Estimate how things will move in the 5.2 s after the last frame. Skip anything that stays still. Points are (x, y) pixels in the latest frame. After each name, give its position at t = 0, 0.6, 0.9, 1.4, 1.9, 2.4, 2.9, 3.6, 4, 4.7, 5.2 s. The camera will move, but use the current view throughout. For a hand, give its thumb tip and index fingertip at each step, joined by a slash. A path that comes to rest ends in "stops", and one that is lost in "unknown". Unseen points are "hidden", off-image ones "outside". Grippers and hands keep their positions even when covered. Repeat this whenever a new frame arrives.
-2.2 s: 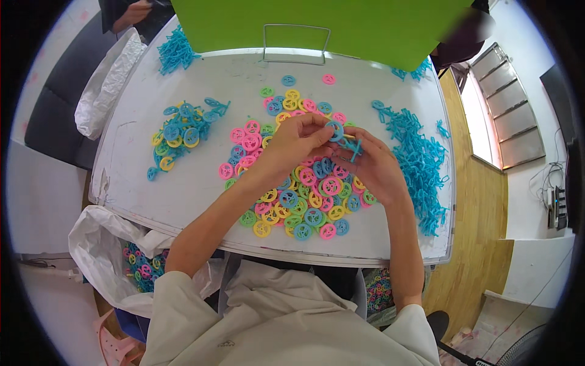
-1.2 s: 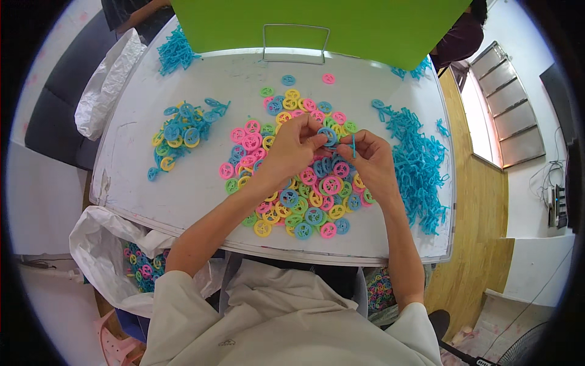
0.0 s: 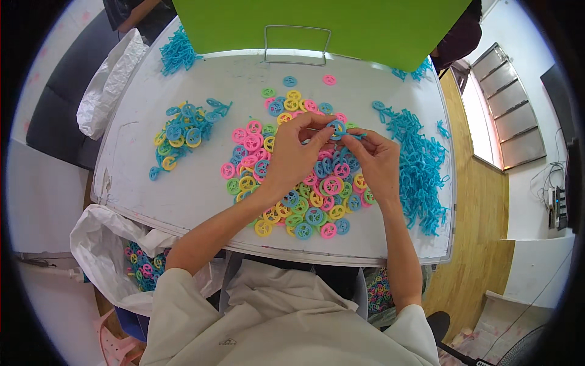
blue plastic toy frame: (352, 136) (350, 139) (337, 150) (372, 132) (350, 142) (351, 139) (351, 139) (351, 139) (275, 100) hidden hidden
blue plastic wheel: hidden hidden hidden (323, 135) (325, 138) (329, 140) (333, 133) (331, 133) (276, 93) hidden hidden
left hand: (331, 129)/(335, 120) (329, 130)/(331, 120) (329, 130)/(333, 127) (327, 141)/(325, 131) (325, 135)/(328, 130) (323, 141)/(328, 135) (327, 132)/(331, 120) (325, 129)/(330, 122) (270, 88)/(281, 85) (188, 96)/(196, 93) (257, 125)/(253, 119)
right hand: (346, 139)/(345, 131) (346, 142)/(347, 131) (344, 151)/(341, 128) (360, 136)/(363, 129) (344, 150)/(343, 142) (340, 151)/(340, 142) (342, 147)/(346, 130) (344, 147)/(347, 127) (370, 135)/(369, 119) (392, 155)/(397, 145) (400, 139)/(401, 137)

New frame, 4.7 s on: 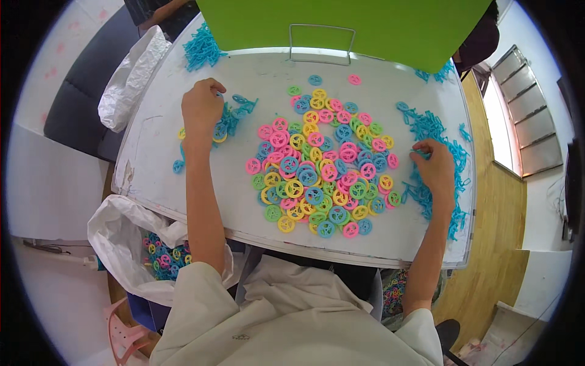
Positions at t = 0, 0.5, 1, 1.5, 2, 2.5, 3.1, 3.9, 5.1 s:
blue plastic toy frame: (420, 153) (423, 143) (398, 133) (374, 138) (371, 145) (373, 146) (374, 135) (380, 132) (391, 135)
pink plastic wheel: hidden (283, 125) (352, 124) (353, 128) (350, 134) (352, 139) (359, 128) (356, 131) hidden
left hand: (211, 93)/(219, 90) (280, 123)/(276, 116) (353, 122)/(353, 120) (354, 125)/(356, 124) (351, 132)/(351, 131) (345, 140)/(348, 137) (353, 130)/(361, 119) (357, 130)/(356, 119) (360, 124)/(360, 126)
right hand: (413, 156)/(419, 146) (422, 140)/(423, 139) (403, 129)/(405, 130) (367, 144)/(371, 126) (366, 149)/(366, 138) (364, 153)/(365, 143) (369, 138)/(376, 125) (373, 137)/(381, 120) (378, 134)/(379, 125)

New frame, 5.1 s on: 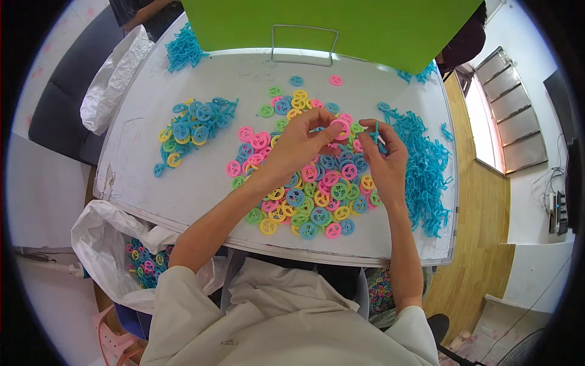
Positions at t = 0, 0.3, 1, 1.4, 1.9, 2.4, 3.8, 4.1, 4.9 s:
blue plastic toy frame: (375, 135) (363, 134) (352, 140) (352, 139) (351, 136) hidden (202, 100) stops
pink plastic wheel: (339, 129) (339, 131) (335, 132) (338, 133) (341, 133) (192, 79) (192, 96) stops
blue plastic toy frame: hidden hidden hidden hidden hidden (399, 157) (353, 142) stops
left hand: (343, 125)/(342, 127) (342, 126)/(340, 127) (332, 131)/(334, 127) (333, 131)/(338, 122) (336, 130)/(338, 122) (186, 82)/(193, 74) (332, 126)/(329, 126) (331, 126)/(327, 129) (332, 126)/(334, 125)
right hand: (361, 135)/(362, 125) (357, 137)/(354, 129) (347, 145)/(348, 132) (347, 143)/(347, 135) (351, 142)/(350, 133) (399, 162)/(405, 153) (348, 147)/(351, 140) stops

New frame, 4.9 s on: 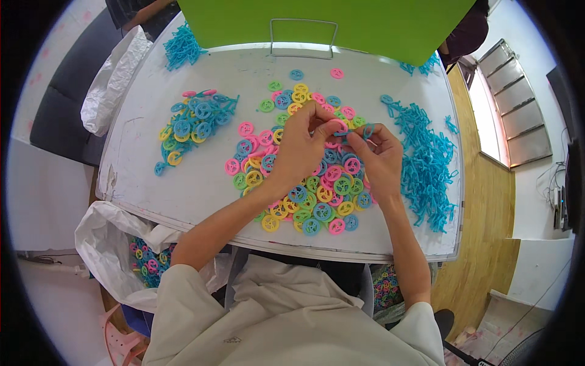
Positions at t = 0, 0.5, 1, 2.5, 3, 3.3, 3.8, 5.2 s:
left hand: (332, 120)/(334, 119) (336, 122)/(339, 115) (334, 123)/(335, 123) (327, 129)/(327, 129) (326, 129)/(327, 129) (324, 129)/(327, 128) (341, 128)/(339, 122) (338, 118)/(338, 118)
right hand: (348, 138)/(352, 129) (355, 131)/(353, 127) (352, 133)/(353, 131) (348, 140)/(353, 133) (348, 136)/(348, 133) (346, 136)/(350, 133) (354, 132)/(361, 121) (354, 132)/(356, 121)

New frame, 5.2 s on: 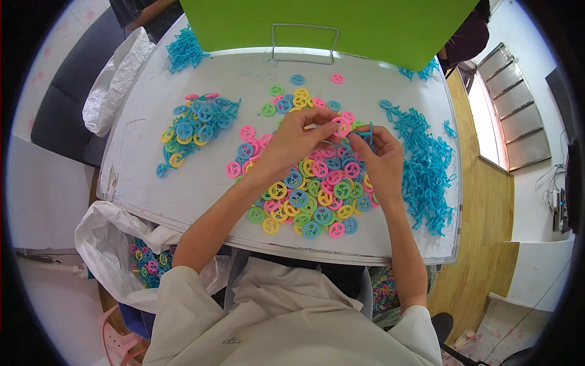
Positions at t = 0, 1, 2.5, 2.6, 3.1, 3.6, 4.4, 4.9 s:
blue plastic toy frame: (364, 134) (356, 136) hidden hidden (183, 119) stops
pink plastic wheel: (340, 127) (342, 128) (186, 83) (185, 87) (181, 110) stops
blue plastic toy frame: hidden hidden hidden hidden (405, 148) (422, 143) (359, 136) (367, 138)
pink plastic wheel: hidden hidden hidden hidden (252, 134) (304, 117) (334, 130) (340, 131)
left hand: (339, 123)/(339, 122) (338, 126)/(340, 120) (186, 79)/(186, 76) (178, 91)/(178, 85) (250, 132)/(249, 124) (309, 118)/(301, 112) (341, 128)/(337, 128) (341, 127)/(338, 127)
right hand: (354, 136)/(356, 125) (351, 140)/(353, 126) (400, 156)/(405, 143) (399, 161)/(405, 146) (399, 156)/(407, 143) (417, 139)/(419, 141) (380, 125)/(367, 124) (356, 140)/(354, 132)

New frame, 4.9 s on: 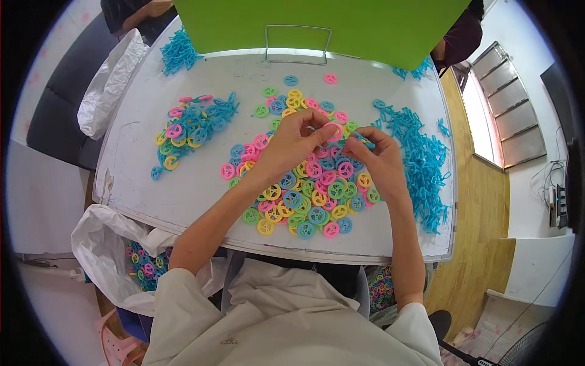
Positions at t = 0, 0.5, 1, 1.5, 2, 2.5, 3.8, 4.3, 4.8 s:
blue plastic toy frame: (360, 138) (359, 140) (351, 138) (349, 139) (351, 139) (350, 136) (358, 132) (343, 142) (344, 142)
left hand: (334, 127)/(331, 128) (335, 126)/(334, 130) (332, 126)/(328, 128) (332, 133)/(325, 132) (330, 130)/(328, 126) (329, 130)/(331, 125) (315, 172)/(312, 161) (324, 132)/(319, 133) (321, 133)/(317, 132)
right hand: (349, 141)/(347, 133) (344, 140)/(342, 133) (341, 142)/(343, 135) (340, 142)/(340, 136) (340, 141)/(340, 133) (344, 138)/(343, 133) (352, 137)/(354, 130) (342, 149)/(345, 144) (339, 150)/(340, 144)

